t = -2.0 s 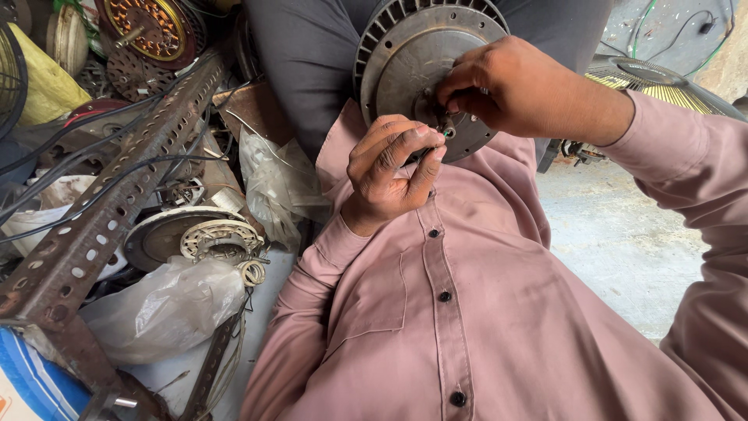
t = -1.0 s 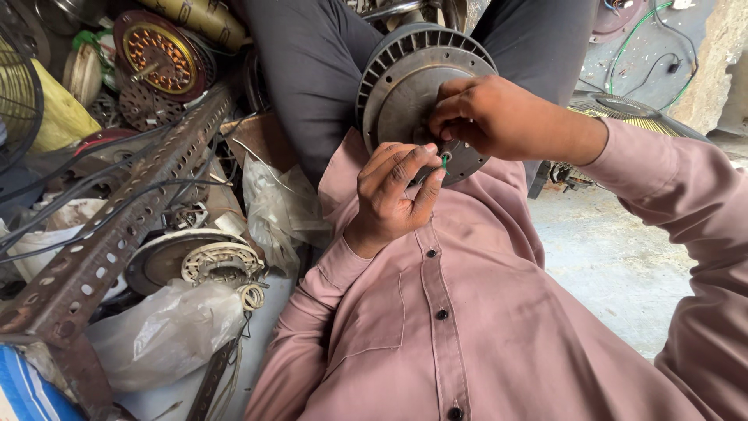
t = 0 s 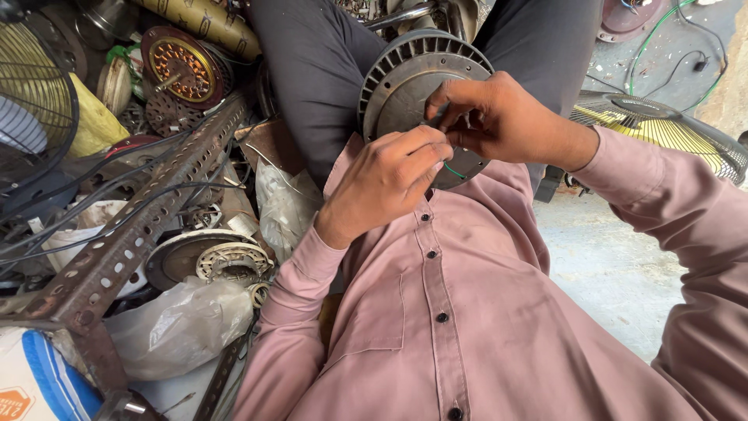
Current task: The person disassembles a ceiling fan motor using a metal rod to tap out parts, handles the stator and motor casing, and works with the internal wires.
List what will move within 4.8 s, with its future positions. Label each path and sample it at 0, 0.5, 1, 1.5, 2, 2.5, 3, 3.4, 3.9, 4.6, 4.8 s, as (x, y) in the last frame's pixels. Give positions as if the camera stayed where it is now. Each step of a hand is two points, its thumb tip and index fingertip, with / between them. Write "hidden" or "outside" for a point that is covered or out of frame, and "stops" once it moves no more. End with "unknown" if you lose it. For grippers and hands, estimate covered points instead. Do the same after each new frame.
dark round motor cover: (409, 103) (409, 103) (409, 103) (409, 103) (409, 103) (434, 115) (438, 113) (442, 121) (586, 123) outside (632, 15)
left hand: (436, 165)/(444, 152) (427, 162)/(430, 154) (438, 156)/(444, 142) (426, 165)/(431, 164) (425, 181)/(426, 173) (423, 150)/(361, 103) (441, 149)/(367, 96) (434, 161)/(364, 102) (496, 221)/(500, 211) (404, 129)/(406, 105) (432, 169)/(423, 141)
right hand: (452, 139)/(434, 115) (449, 138)/(444, 130) (445, 142)/(438, 132) (439, 163)/(441, 138) (463, 146)/(486, 106) (458, 151)/(503, 70) (450, 151)/(503, 65) (477, 142)/(518, 56) outside (685, 31)/(717, 17) (654, 15)/(685, 34)

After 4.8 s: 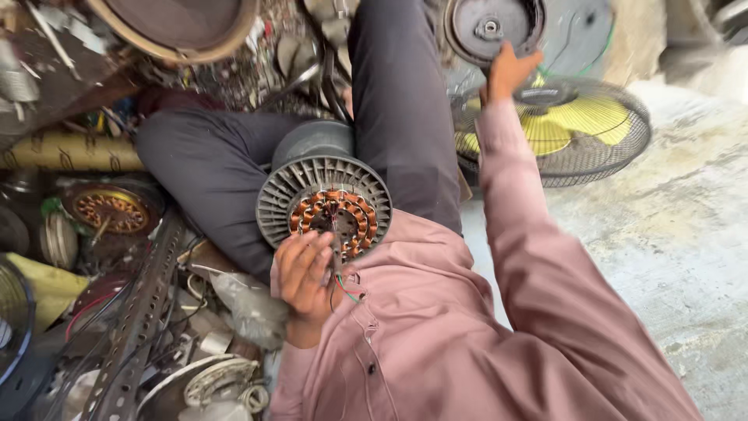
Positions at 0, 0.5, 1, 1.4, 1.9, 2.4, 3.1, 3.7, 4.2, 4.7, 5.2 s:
dark round motor cover: (494, 26) (449, 30) hidden hidden hidden hidden hidden hidden hidden hidden hidden
copper-wound stator with shaft and wires: (333, 222) (333, 226) (332, 221) (330, 226) (364, 270) (386, 355) (400, 290) (389, 313) (378, 338) (378, 306) (370, 268)
left hand: (349, 264)/(330, 245) (354, 275)/(342, 268) (377, 266)/(357, 256) (360, 251)/(337, 250) (359, 339)/(333, 335) outside (214, 410)/(188, 391) (253, 409)/(219, 371) (348, 417)/(298, 370) (356, 370)/(326, 331) (342, 348)/(323, 313)
right hand: (511, 24)/(547, 27) (450, 31)/(480, 32) (475, 29)/(493, 12) (515, 73)/(536, 46) (441, 238)/(374, 194) (424, 269)/(345, 266) (382, 246)/(309, 263) (411, 301)/(306, 285) (417, 293)/(316, 275) (415, 275)/(335, 236) (417, 233)/(344, 209)

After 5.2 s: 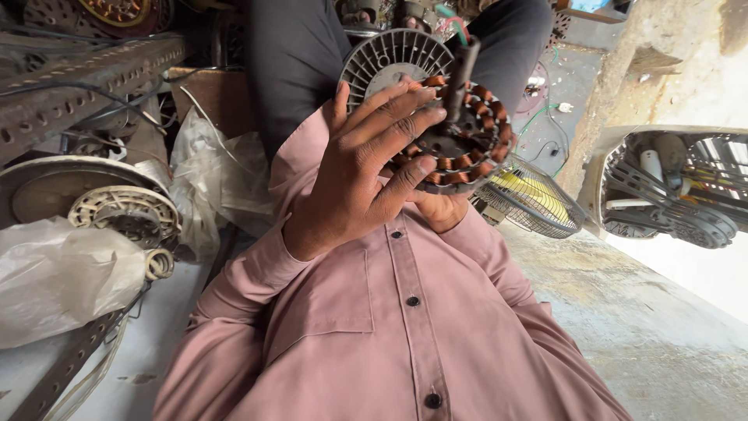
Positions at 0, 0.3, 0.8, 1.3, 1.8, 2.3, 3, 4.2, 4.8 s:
copper-wound stator with shaft and wires: (451, 134) (445, 135) (444, 134) (466, 160) (453, 151) (399, 126) (432, 129) outside outside
left hand: (430, 157)/(440, 113) (431, 157)/(438, 110) (386, 133)/(375, 66) (395, 158)/(390, 85) (425, 156)/(432, 118) (367, 99)/(413, 77) (409, 122)/(419, 79) outside outside
right hand: (502, 130)/(454, 81) (485, 120)/(429, 87) (430, 206)/(436, 120) (526, 197)/(466, 83) (485, 209)/(482, 68) (409, 204)/(508, 77) (463, 159)/(439, 62) (565, 59)/(527, 22) (564, 60)/(526, 25)

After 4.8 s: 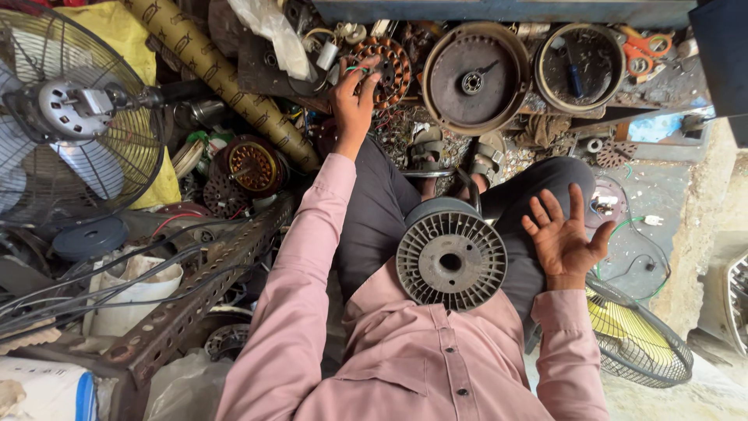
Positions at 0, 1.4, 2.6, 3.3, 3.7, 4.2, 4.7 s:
dark round motor cover: hidden (545, 221) (595, 232) (418, 249) (382, 236) (481, 253) (527, 244)
copper-wound stator with shaft and wires: (379, 72) (367, 84) stops
left hand: (378, 74)/(376, 61) (309, 169)/(332, 158) (338, 170)/(355, 170) (354, 245)/(359, 222) (335, 264)/(332, 236) (477, 313)/(485, 275) (450, 229)/(453, 225)
right hand: (617, 224)/(572, 189) (548, 216)/(545, 228) (590, 252)/(610, 251) (461, 285)/(489, 266) (383, 283)/(375, 247) (404, 282)/(407, 262) (473, 292)/(467, 279)

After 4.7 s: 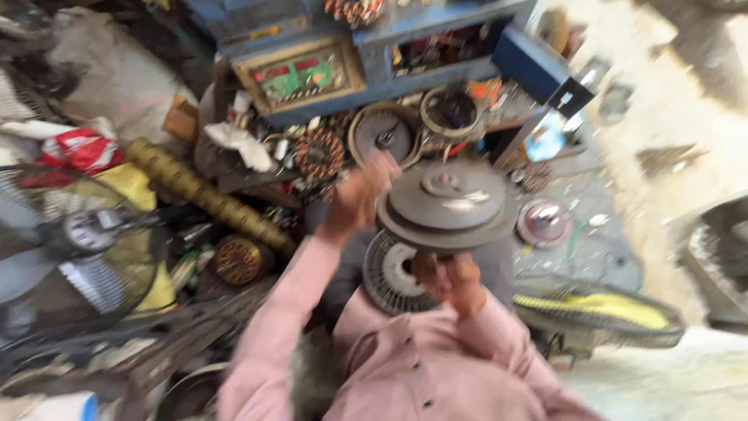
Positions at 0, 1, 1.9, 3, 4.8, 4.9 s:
dark round motor cover: (446, 203) (418, 245) (416, 266) (417, 264) hidden hidden
left hand: (382, 197)/(384, 196) (381, 288)/(369, 251) (369, 268)/(382, 270) (370, 267)/(381, 268) (389, 240)/(390, 240) (390, 236)/(391, 235)
right hand: (425, 255)/(418, 248) (391, 316)/(377, 284) (467, 255)/(460, 244) (454, 266)/(463, 241) unknown

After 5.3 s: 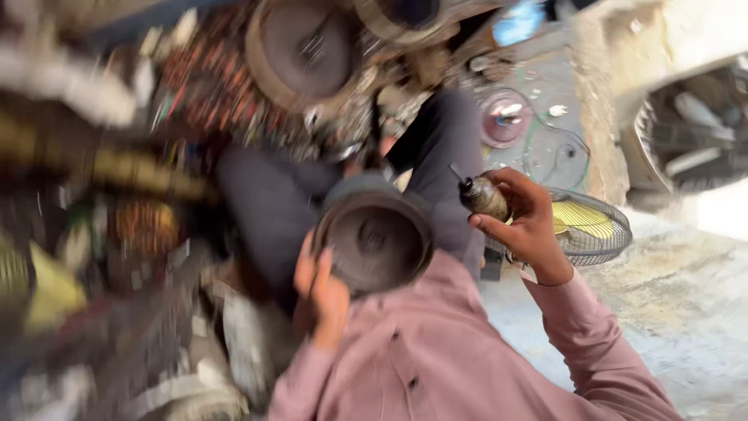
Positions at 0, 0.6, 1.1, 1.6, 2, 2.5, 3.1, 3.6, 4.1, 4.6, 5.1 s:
dark round motor cover: (374, 240) (389, 228) (384, 233) (384, 240) (387, 230) stops
small grimy oil bottle: (484, 198) (413, 244) (390, 240) (404, 238) (402, 230) (408, 235) (410, 236) (416, 240) (404, 247) (391, 235) (403, 223)
left hand: (323, 255)/(318, 231) (348, 244)/(335, 220) (351, 252)/(331, 225) (348, 254)/(333, 234) (352, 246)/(337, 224) (349, 251)/(333, 231) stops
right hand: (472, 218)/(483, 180) (408, 259)/(402, 232) (395, 256)/(375, 223) (392, 252)/(399, 217) (392, 246)/(401, 209) (398, 252)/(406, 213) (398, 250)/(407, 214) (404, 252)/(411, 220) (392, 263)/(400, 227) (381, 256)/(387, 214) (393, 242)/(403, 202)

